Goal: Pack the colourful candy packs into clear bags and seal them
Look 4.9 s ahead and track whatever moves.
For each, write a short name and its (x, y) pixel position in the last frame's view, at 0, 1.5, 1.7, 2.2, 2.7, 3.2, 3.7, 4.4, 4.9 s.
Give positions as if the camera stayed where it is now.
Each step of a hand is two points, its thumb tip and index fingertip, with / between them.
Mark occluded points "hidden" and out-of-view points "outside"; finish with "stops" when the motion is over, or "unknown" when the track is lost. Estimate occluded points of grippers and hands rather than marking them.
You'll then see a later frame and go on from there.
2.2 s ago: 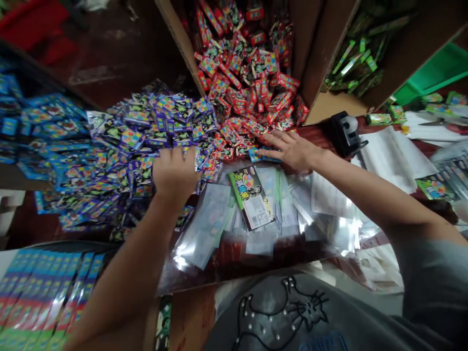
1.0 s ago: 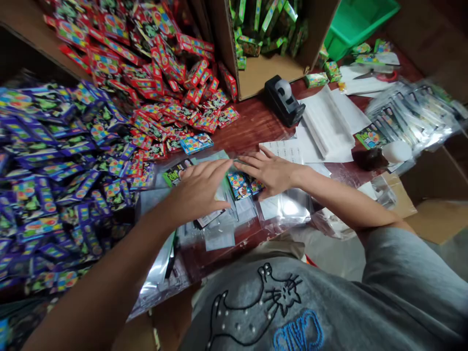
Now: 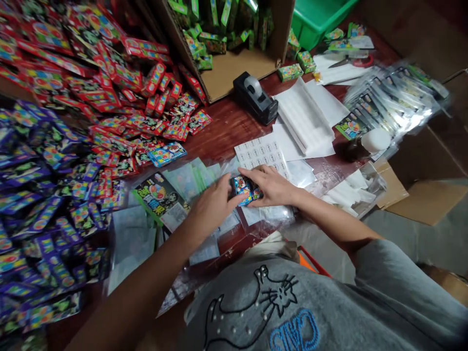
clear bag with black and green printed card: (164, 202) (178, 233) (178, 233) (178, 231) (160, 240) stops
purple candy pack: (253, 193) (206, 215) (204, 214) hidden hidden hidden hidden hidden hidden
blue candy pack: (240, 186) (193, 213) hidden hidden hidden hidden hidden hidden hidden
red candy pack: hidden hidden hidden hidden hidden (194, 140) (227, 184) (241, 194) (247, 213)
green candy pack: hidden hidden hidden hidden hidden hidden (220, 121) (268, 189) (266, 200)
left hand: (239, 197)/(229, 173) (189, 247)/(174, 220) (190, 243)/(174, 217) (188, 239)/(167, 216) (180, 131)/(172, 116) (182, 155)/(195, 140) (230, 194)/(225, 175) (244, 203)/(238, 188) (246, 220)/(244, 194)
right hand: (247, 206)/(238, 169) (215, 227)/(193, 208) (211, 226)/(190, 208) (209, 241)/(201, 215) (219, 43)/outside outside (216, 120)/(213, 114) (279, 204)/(272, 201) (266, 214)/(252, 182)

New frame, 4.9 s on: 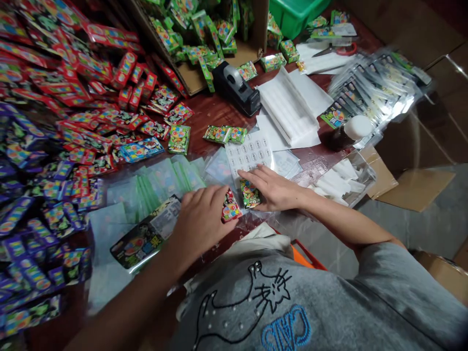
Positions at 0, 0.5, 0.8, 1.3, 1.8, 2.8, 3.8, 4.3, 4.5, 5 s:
clear bag with black and green printed card: (146, 237) (146, 237) (146, 237) (182, 239) (170, 249) (170, 246) (176, 235) (192, 231) (198, 244) (206, 251)
red candy pack: (230, 207) (237, 213) (235, 215) (208, 209) (187, 236) hidden hidden hidden hidden hidden
green candy pack: (250, 193) (245, 195) (249, 200) (228, 208) (210, 223) (201, 232) (184, 200) (181, 211) (178, 211) hidden
left hand: (231, 214)/(228, 189) (248, 223)/(226, 196) (212, 236)/(180, 198) (193, 246)/(175, 221) (183, 260)/(165, 234) (183, 251)/(149, 230) (193, 242)/(153, 217) (207, 237)/(156, 213) (190, 235)/(160, 215) (178, 234)/(180, 225)
right hand: (251, 207)/(235, 175) (240, 201)/(249, 190) (256, 226)/(236, 189) (224, 229)/(208, 195) (213, 249)/(183, 214) (210, 242)/(183, 233) (202, 218)/(162, 201) (207, 234)/(158, 209) (195, 217)/(187, 204) (206, 227)/(203, 208)

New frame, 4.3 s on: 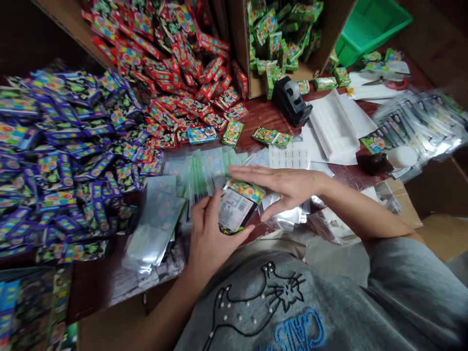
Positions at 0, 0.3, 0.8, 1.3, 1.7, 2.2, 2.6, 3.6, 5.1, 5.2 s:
clear bag with black and green printed card: (234, 212) (239, 224) (241, 233) (247, 229) (250, 226) (249, 211) (277, 194) (276, 195) (235, 241) (236, 248)
green candy pack: (246, 189) (236, 190) hidden hidden hidden hidden hidden hidden hidden hidden
green candy pack: (282, 140) (282, 140) (282, 140) (282, 140) (282, 140) (282, 140) (271, 136) stops
left hand: (244, 221)/(217, 187) (233, 215)/(215, 191) (224, 211)/(224, 204) (229, 203)/(228, 201) (242, 196)/(237, 198) (243, 190)/(234, 193) (284, 179)/(276, 181) (277, 184)/(273, 182) (227, 233)/(215, 210) (223, 230)/(219, 219)
right hand: (259, 216)/(229, 183) (249, 199)/(241, 187) (250, 211)/(247, 195) (253, 207)/(249, 200) (252, 200)/(256, 198) (272, 149)/(274, 137) (289, 137)/(285, 140) (292, 171)/(282, 155) (245, 215)/(253, 176) (246, 217)/(251, 179)

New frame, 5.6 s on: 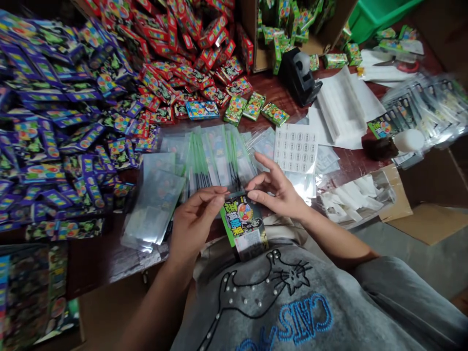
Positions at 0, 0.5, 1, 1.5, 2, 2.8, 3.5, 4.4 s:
clear bag with black and green printed card: (244, 224) (246, 221) (244, 225) (160, 276) outside outside hidden hidden
clear bag with black and green printed card: hidden hidden hidden hidden (78, 250) (94, 264) (144, 219) (199, 223)
right hand: (248, 197)/(251, 154) (253, 191)/(249, 151) (241, 198)/(236, 189) (144, 256)/(124, 241) (151, 235)/(129, 223) (154, 266)/(132, 260) (177, 216)/(168, 202) unknown

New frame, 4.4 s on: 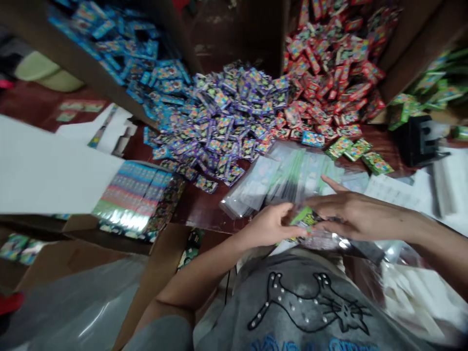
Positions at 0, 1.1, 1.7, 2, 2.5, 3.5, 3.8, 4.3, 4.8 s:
blue candy pack: (313, 139) (313, 139) (315, 137) (311, 170) (309, 175) (309, 175) (309, 175) (312, 173) (315, 172)
green candy pack: (339, 147) (339, 147) (350, 146) (342, 176) (301, 148) (289, 155) (295, 146) (271, 179) (282, 172)
clear bag with black and green printed card: (307, 222) (290, 204) (263, 202) stops
red candy pack: hidden hidden hidden hidden hidden hidden (330, 174) (294, 168) (290, 175)
left hand: (305, 234)/(303, 215) (279, 203)/(271, 198) (313, 141)/(319, 126) (320, 169)/(321, 153) (291, 155)/(313, 133) (287, 164)/(297, 148) (300, 167)/(308, 134) (278, 189)/(273, 161) (293, 187)/(289, 149)

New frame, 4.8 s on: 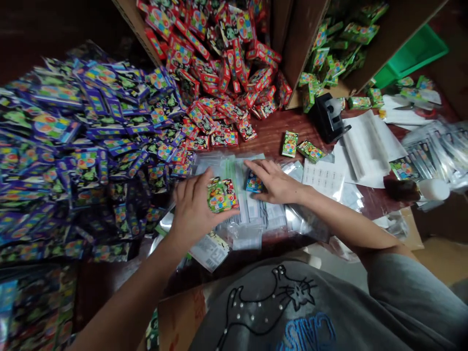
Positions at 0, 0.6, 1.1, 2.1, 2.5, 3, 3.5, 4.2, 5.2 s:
blue candy pack: (254, 182) (271, 175) (227, 194) (202, 209) (203, 211) (204, 213) (203, 218) hidden hidden
green candy pack: (218, 197) (251, 185) (252, 182) (255, 176) stops
clear bag with black and green printed card: (205, 248) (205, 248) (205, 248) (205, 248) (205, 248) (205, 248) (185, 255) (197, 275) (214, 271)
red candy pack: (230, 193) hidden hidden (236, 202) stops
purple candy pack: hidden hidden hidden (221, 201) (220, 204) (224, 204) (219, 214) (232, 255) (246, 251)
left hand: (236, 208)/(214, 169) (265, 201)/(253, 163) (235, 206)/(214, 156) (213, 220)/(187, 182) (217, 220)/(194, 184) (215, 230)/(188, 190) (197, 265)/(221, 246) (211, 278)/(199, 254) (226, 271)/(211, 249)
right hand: (255, 200)/(243, 162) (272, 193)/(264, 148) (238, 206)/(219, 146) unknown

